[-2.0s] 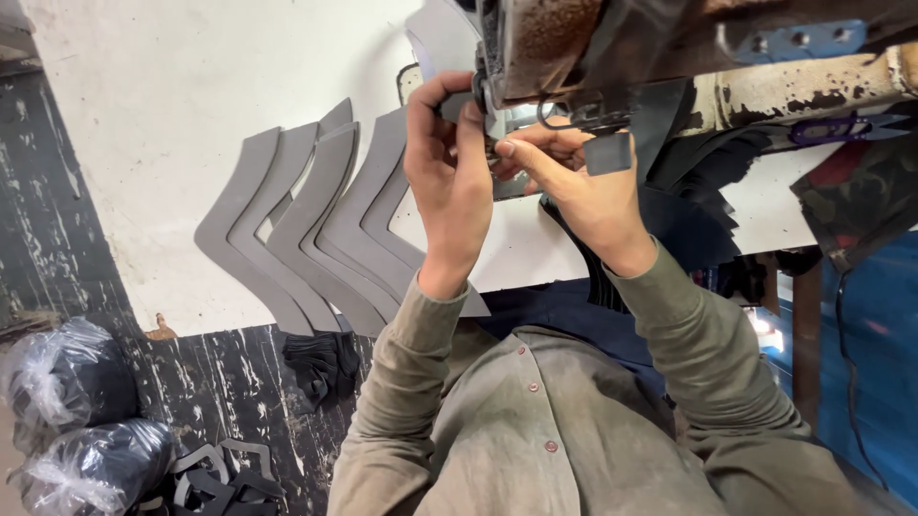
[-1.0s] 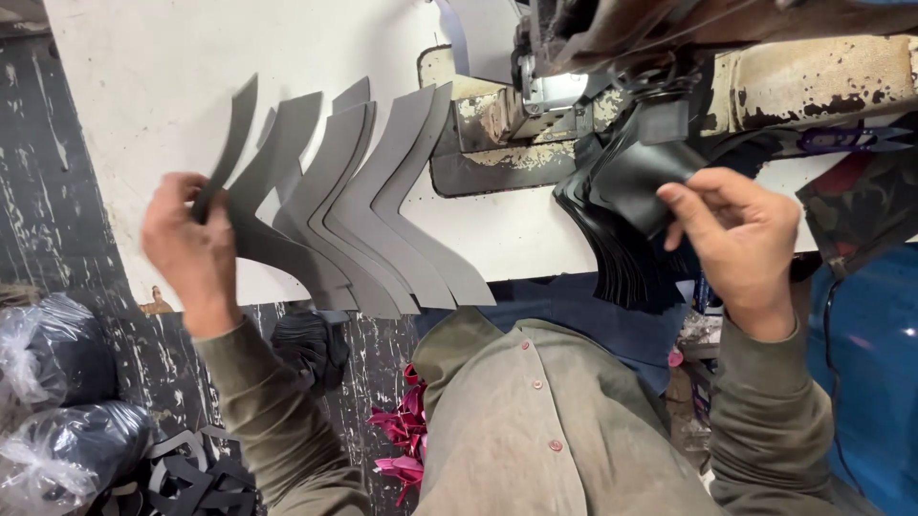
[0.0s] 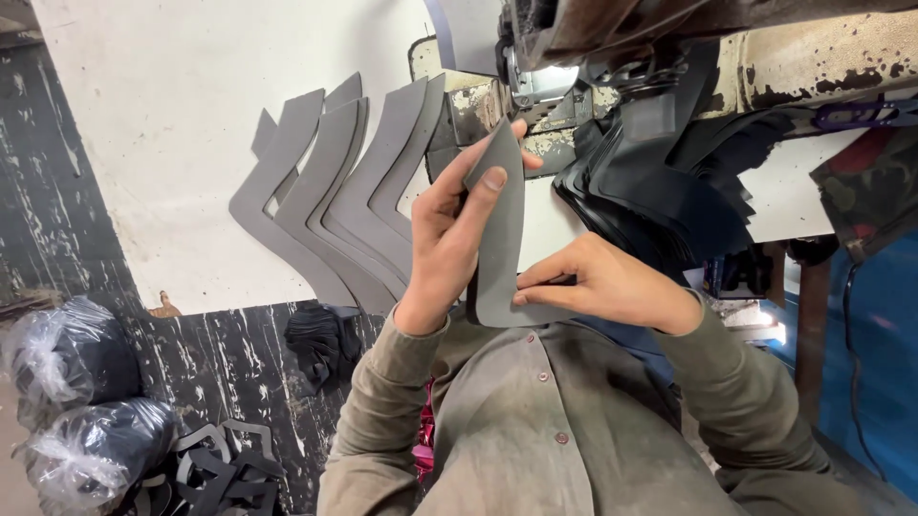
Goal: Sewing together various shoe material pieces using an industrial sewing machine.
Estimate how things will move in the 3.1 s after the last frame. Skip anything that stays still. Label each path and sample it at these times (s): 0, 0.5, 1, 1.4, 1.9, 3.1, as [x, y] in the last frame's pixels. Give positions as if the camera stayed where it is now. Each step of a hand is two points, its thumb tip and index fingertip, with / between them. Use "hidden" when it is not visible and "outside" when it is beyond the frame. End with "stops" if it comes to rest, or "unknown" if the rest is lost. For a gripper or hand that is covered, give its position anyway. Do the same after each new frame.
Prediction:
gray V-shaped shoe piece: [496, 287] [500, 280] [476, 266] [483, 242] [512, 198] [527, 113]
black V-shaped shoe piece: [472, 294] [473, 282] [469, 202] [465, 135] [470, 130] hidden
left hand: [500, 174]/[515, 128] [503, 150]/[510, 103] [507, 131]/[502, 99] [512, 121]/[493, 71] [506, 120]/[487, 75] [484, 86]/[480, 53]
right hand: [526, 302]/[519, 296] [524, 289]/[517, 286] [491, 271]/[494, 277] [506, 246]/[502, 248] [535, 198]/[528, 195] [556, 131]/[560, 113]

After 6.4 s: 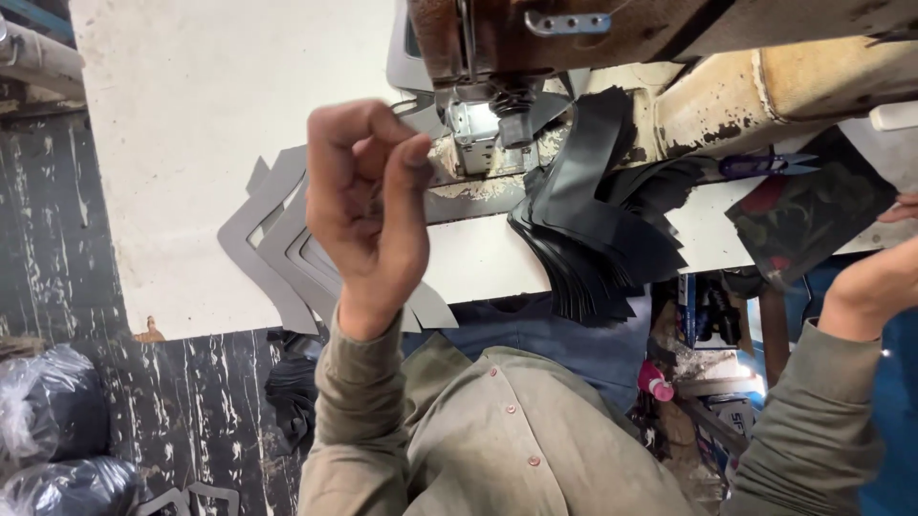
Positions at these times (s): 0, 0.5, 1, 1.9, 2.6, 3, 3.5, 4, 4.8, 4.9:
purple thread snips: [763, 166] [763, 166] [763, 166] [748, 180] [599, 217] [463, 262] [437, 238] [502, 223] [453, 224] [432, 232]
left hand: [418, 148]/[401, 137] [417, 149]/[398, 141] [409, 198]/[405, 199] [429, 82]/[443, 63] [385, 66]/[407, 52] [435, 221]/[467, 235] [424, 204]/[409, 170] [450, 206]/[434, 171] [430, 202]/[414, 174] [419, 207]/[401, 178]

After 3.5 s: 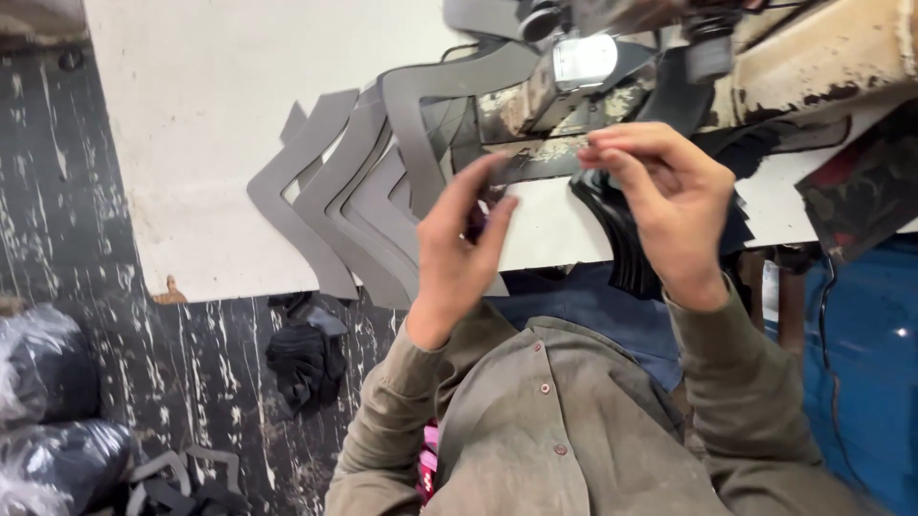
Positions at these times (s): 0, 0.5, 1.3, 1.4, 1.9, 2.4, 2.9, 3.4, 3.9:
purple thread snips: [483, 211] [521, 200] [491, 189] [468, 198] [482, 195] [499, 192] [522, 188] [441, 76] [445, 49]
left hand: [515, 195]/[500, 153] [551, 201]/[535, 156] [520, 191]/[502, 156] [505, 198]/[485, 161] [575, 229]/[563, 190] [578, 246]/[634, 196] [548, 174]/[550, 139] [464, 68]/[476, 34] [481, 49]/outside
right hand: [609, 148]/[604, 142] [658, 112]/[672, 116] [582, 151]/[579, 131] [579, 178]/[570, 168] [588, 207]/[581, 198] [621, 220]/[611, 207] [730, 293]/[682, 297] [743, 245]/[742, 256] [560, 68]/[565, 57]

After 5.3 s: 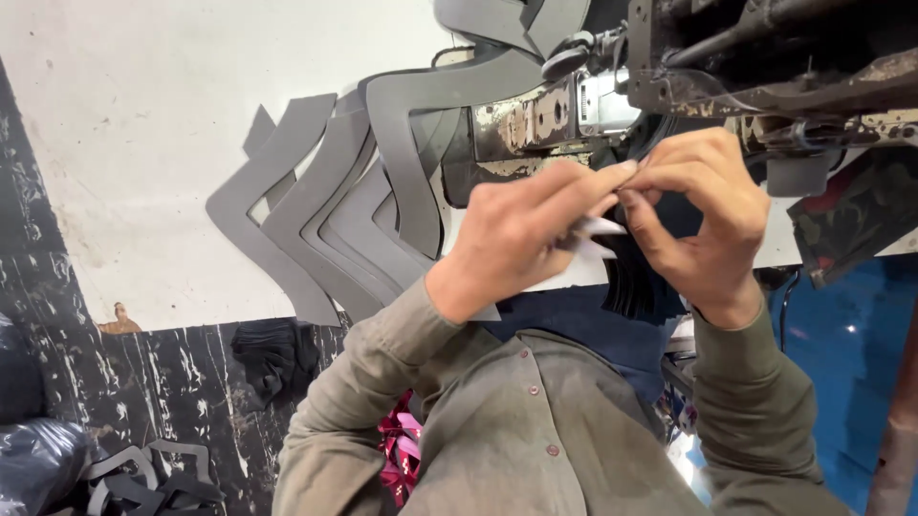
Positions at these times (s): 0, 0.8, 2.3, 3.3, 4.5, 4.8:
purple thread snips: [585, 234] [542, 155] [550, 160] [803, 199] [828, 200] [828, 200]
gray V-shaped shoe piece: [386, 95] [386, 95] [386, 95] [362, 86] [475, 22] [422, 102]
left hand: [592, 216]/[631, 171] [584, 113]/[573, 102] [587, 115]/[587, 81] [391, 141]/[337, 111] [486, 92]/[468, 33] [436, 161]/[419, 115]
right hand: [623, 187]/[638, 178] [630, 147]/[647, 118] [628, 99]/[631, 89] [798, 207]/[796, 206] [658, 159]/[748, 125] [631, 130]/[747, 109]

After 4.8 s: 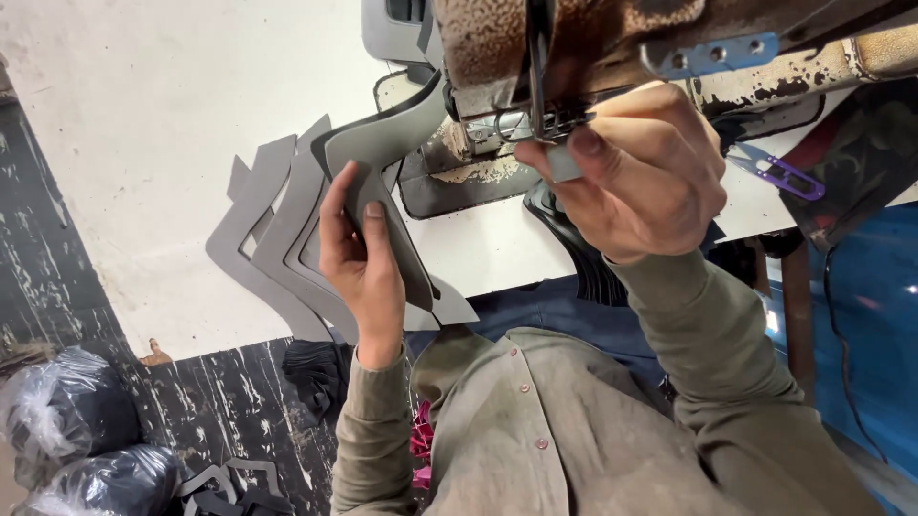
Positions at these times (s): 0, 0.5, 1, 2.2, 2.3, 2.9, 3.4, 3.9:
gray V-shaped shoe piece: [359, 151] [355, 155] [437, 102] [429, 85] [449, 122] [463, 156] [448, 132] [441, 137]
left hand: [373, 204]/[349, 167] [381, 212]/[354, 177] [441, 129]/[433, 89] [435, 124]/[404, 84] [454, 149]/[421, 98] [472, 167]/[441, 98] [458, 156]/[435, 107] [449, 159]/[434, 112]
right hand: [508, 161]/[572, 140] [532, 174]/[515, 183] [521, 137]/[531, 126] [560, 165]/[559, 164] [556, 169]/[562, 164] [539, 173]/[536, 168] [519, 173]/[517, 166] [522, 167]/[520, 158]

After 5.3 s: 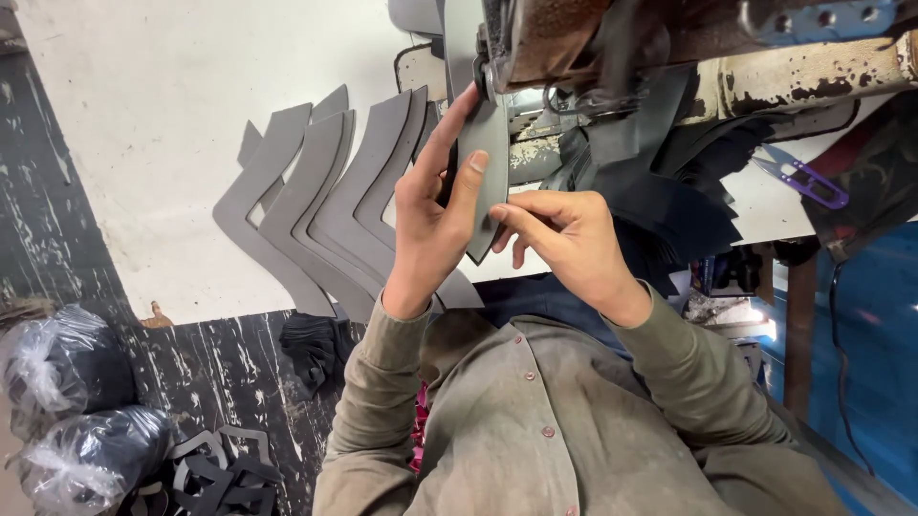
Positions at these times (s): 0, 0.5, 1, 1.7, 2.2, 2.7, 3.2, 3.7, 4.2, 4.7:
gray V-shaped shoe piece: [478, 115] [483, 102] [468, 68] [460, 10] [424, 17] [403, 39] [364, 78] stops
gray V-shaped shoe piece: [232, 214] [232, 214] [232, 214] [232, 214] [232, 214] [232, 214] [232, 214] [144, 228] [146, 269] [344, 347]
black V-shaped shoe piece: hidden hidden hidden [662, 164] [662, 164] [571, 176] [567, 168] [573, 193] [501, 188] [398, 296]
left hand: [476, 160]/[460, 90] [473, 164]/[461, 100] [474, 137]/[461, 77] [475, 77]/[472, 47] [454, 38]/[459, 10] unknown
right hand: [504, 211]/[490, 218] [498, 196]/[483, 208] [503, 157]/[484, 168] [521, 124]/[497, 130] [552, 218]/[604, 142] [571, 236]/[603, 147] [593, 175]/[630, 137] [605, 203]/[620, 218] [526, 201]/[527, 196] [465, 273]/[459, 260]

